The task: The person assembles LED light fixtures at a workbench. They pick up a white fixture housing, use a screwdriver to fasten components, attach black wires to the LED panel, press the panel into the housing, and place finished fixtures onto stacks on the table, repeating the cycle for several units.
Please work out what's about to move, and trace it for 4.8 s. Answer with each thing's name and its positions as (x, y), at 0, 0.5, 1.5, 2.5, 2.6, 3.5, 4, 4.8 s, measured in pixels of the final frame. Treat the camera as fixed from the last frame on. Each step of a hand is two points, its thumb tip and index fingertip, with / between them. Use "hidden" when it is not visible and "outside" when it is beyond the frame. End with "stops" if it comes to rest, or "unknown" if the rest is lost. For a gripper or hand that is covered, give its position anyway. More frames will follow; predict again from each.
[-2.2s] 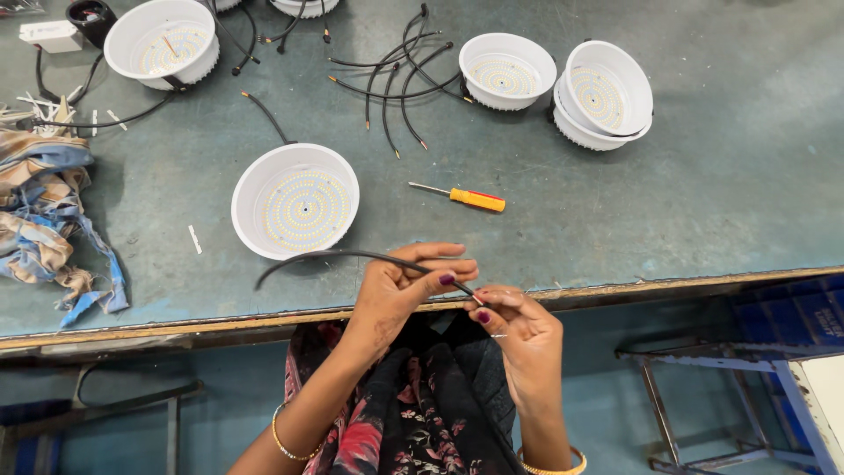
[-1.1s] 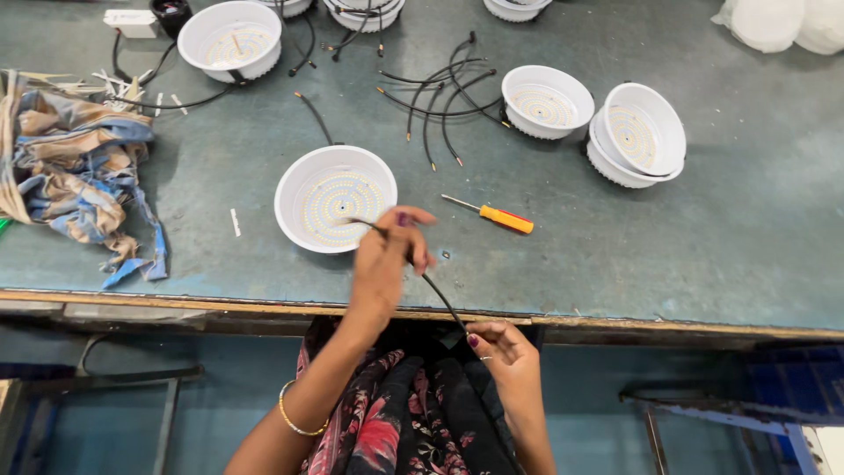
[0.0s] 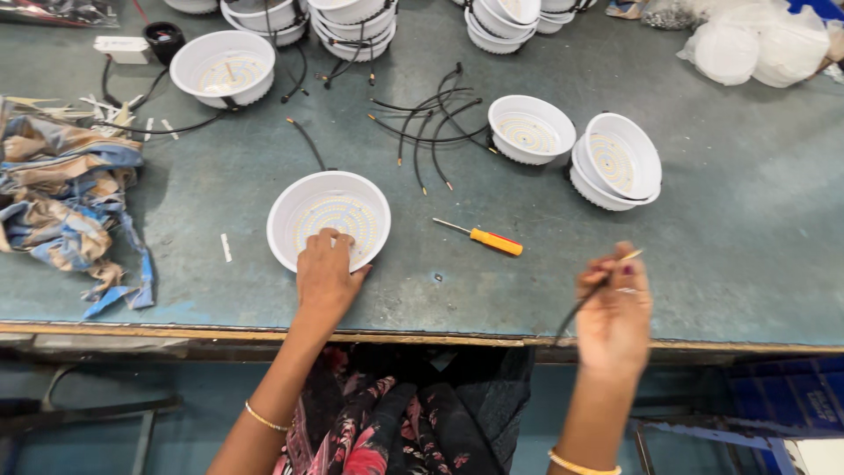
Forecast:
white LED fixture housing: (328, 223) (366, 238) (411, 287) (422, 292) (420, 290) (422, 293) (428, 296) (432, 299)
black cable: (583, 301) (535, 311) (472, 314) (470, 320) (475, 328) (484, 327) (476, 329) (467, 321)
left hand: (370, 269)/(351, 237) (355, 225)/(364, 219) (378, 244)/(403, 261) (403, 251)/(426, 269) (401, 248)/(424, 267) (408, 252)/(432, 268) (422, 260)/(436, 288) (426, 266)/(438, 291)
right hand: (628, 268)/(623, 249) (507, 301)/(504, 291) (442, 307)/(440, 302) (453, 316)/(453, 302) (458, 323)/(455, 302) (461, 322)/(463, 310) (462, 324)/(466, 316) (468, 332)/(470, 316)

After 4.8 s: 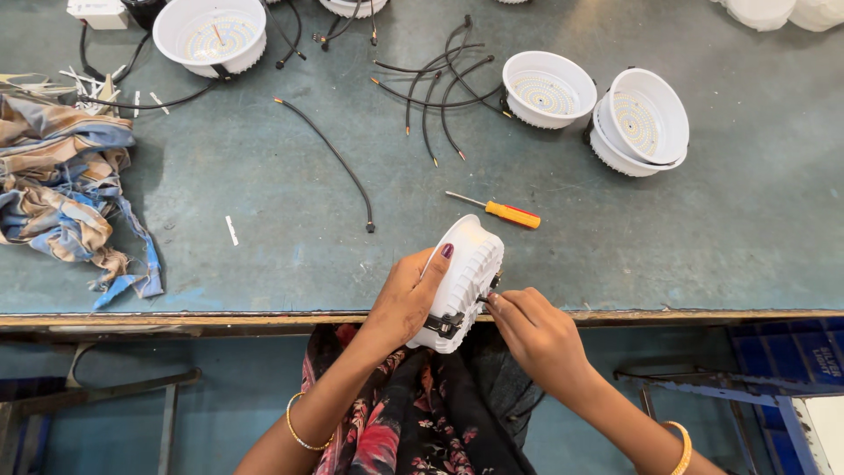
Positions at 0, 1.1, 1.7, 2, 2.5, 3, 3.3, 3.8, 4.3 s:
white LED fixture housing: (456, 284) (464, 283) (460, 292) (509, 306) (498, 299) (470, 281) (451, 287) (449, 287) (438, 281)
black cable: (491, 302) (492, 302) (546, 387) (536, 428) hidden hidden hidden hidden hidden
left hand: (447, 248)/(459, 272) (457, 250)/(464, 272) (496, 318)/(484, 324) (486, 389)/(488, 381) (480, 379)/(485, 374) (454, 291)/(447, 275) (455, 293)/(448, 288) (448, 286)/(440, 282) (433, 289)/(431, 278)
right hand: (491, 313)/(493, 297) (492, 312)/(495, 296) (497, 310)/(486, 307) (563, 295)/(538, 276) (557, 314)/(528, 288) (530, 318)/(503, 293) (511, 319)/(485, 305) (510, 323)/(479, 311) (466, 310)/(462, 290)

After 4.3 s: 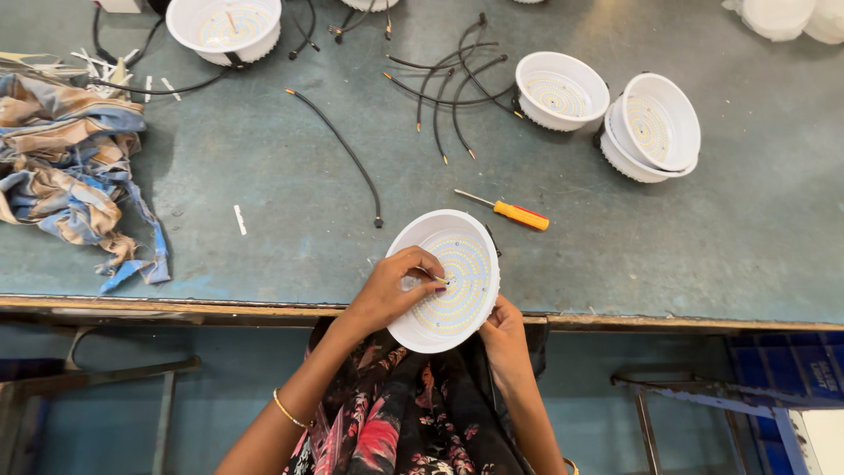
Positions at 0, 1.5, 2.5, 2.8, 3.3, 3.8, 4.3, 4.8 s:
white LED fixture housing: (443, 280) (249, 63) (243, 159) (221, 166) (237, 192) (239, 235) (307, 255) (344, 257)
black cable: hidden (357, 184) (385, 256) (393, 253) (415, 262) (413, 303) (433, 297) (456, 291)
left hand: (439, 287)/(437, 276) (197, 79)/(219, 76) (172, 153)/(198, 150) (160, 169)/(186, 169) (189, 228)/(173, 205) (177, 223)/(187, 220) (222, 229)/(241, 220) (256, 223)/(277, 214)
right hand: (470, 309)/(467, 290) (430, 230)/(410, 224) (441, 354)/(429, 348) (456, 336)/(434, 333) (477, 292)/(463, 301) (482, 315)/(473, 331) (523, 320)/(513, 330) unknown

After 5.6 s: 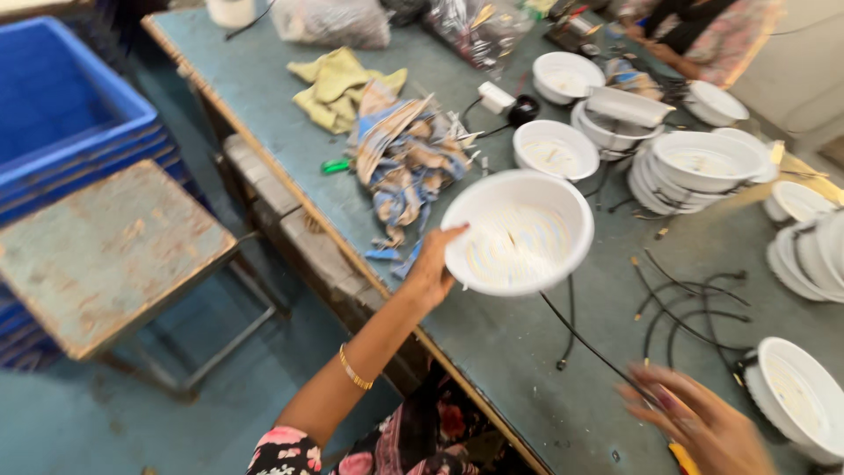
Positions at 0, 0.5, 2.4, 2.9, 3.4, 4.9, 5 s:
white LED fixture housing: (517, 234) (560, 127) (563, 152) stops
white LED fixture housing: (796, 396) (796, 396) (796, 396) (796, 396) (796, 396) (570, 417) (570, 415)
yellow-handled screwdriver: (681, 455) (681, 455) (681, 455) (681, 455) (681, 455) (693, 471) outside
black cable: (593, 350) (519, 223) (559, 189) stops
left hand: (467, 224)/(474, 224) (534, 105)/(517, 104) unknown
right hand: (675, 377)/(635, 356) (541, 329)/(536, 323) outside outside outside outside outside

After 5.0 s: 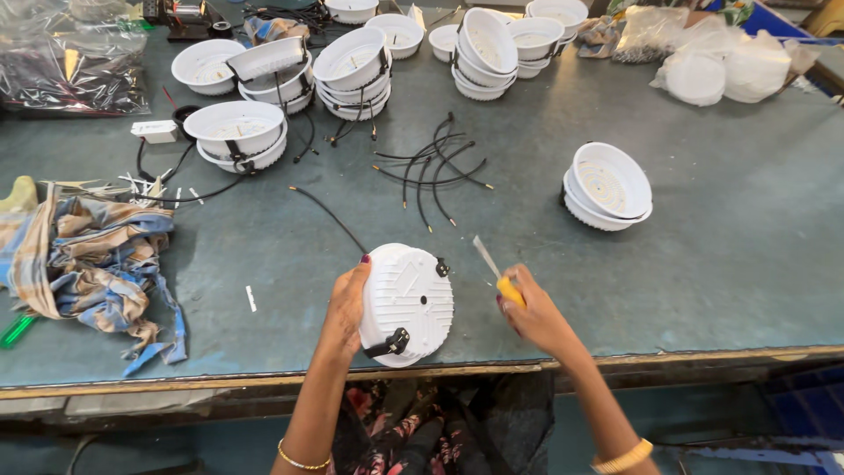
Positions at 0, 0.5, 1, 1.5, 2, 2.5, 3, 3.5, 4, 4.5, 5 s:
white LED fixture housing: (406, 303) (408, 304) (412, 305) (416, 305) (408, 307) (406, 310) (405, 310) (402, 312) (268, 290) (251, 339) (269, 336)
yellow-handled screwdriver: (501, 280) (468, 325) (478, 318) (484, 315) (468, 308) (478, 310) (450, 311) (453, 316) (490, 306) (495, 260) (495, 260)
black cable: (339, 222) (339, 222) (339, 222) (339, 222) (339, 222) (339, 222) (339, 222) (339, 222) (339, 222) (339, 222) (377, 251)
left hand: (364, 259)/(389, 268) (372, 258)/(395, 268) (378, 260)/(399, 276) (387, 259)/(411, 274) (369, 261)/(395, 273) (369, 267)/(393, 282) (368, 265)/(392, 280) (361, 271)/(385, 285) (206, 289)/(239, 292) (166, 346)/(200, 324) (201, 338)/(230, 322)
right hand: (502, 302)/(500, 284) (466, 334)/(455, 308) (486, 339)/(460, 301) (482, 322)/(464, 327) (491, 330)/(459, 297) (467, 318)/(454, 325) (465, 328)/(448, 307) (462, 327)/(444, 313) (496, 320)/(500, 306) (347, 227)/(348, 212) (315, 192)/(314, 187)

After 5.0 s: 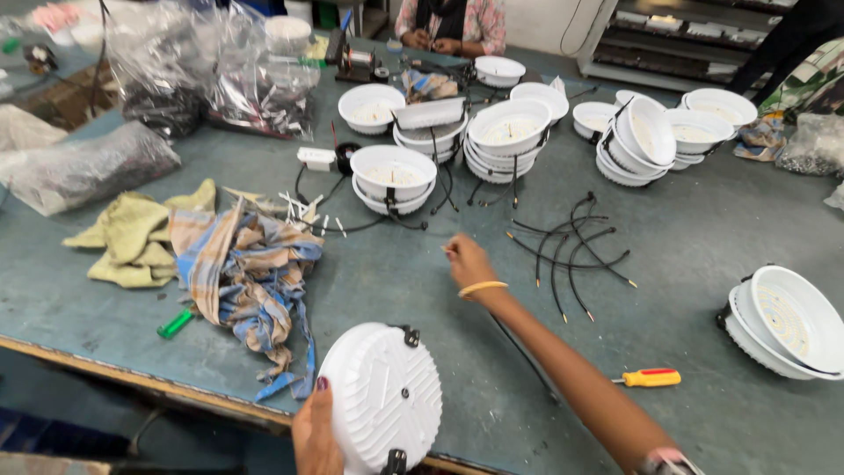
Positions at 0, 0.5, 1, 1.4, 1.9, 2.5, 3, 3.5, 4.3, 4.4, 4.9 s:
white LED fixture housing: (380, 398) (544, 424) (606, 455) (614, 458) (628, 465) outside (624, 472) outside outside outside outside
black cable: (509, 336) (633, 459) outside outside outside outside outside outside outside outside outside
left hand: (324, 389)/(348, 374) (494, 381)/(520, 386) (571, 404)/(588, 415) (589, 409)/(604, 420) (608, 416)/(618, 433) (658, 443)/(657, 460) (610, 425)/(608, 447) (609, 433)/(611, 454) (616, 445)/(617, 469) (616, 443)/(617, 470) (613, 460)/outside
right hand: (450, 253)/(451, 248) (600, 448)/(596, 439) outside/(641, 473) outside outside outside outside outside outside outside outside

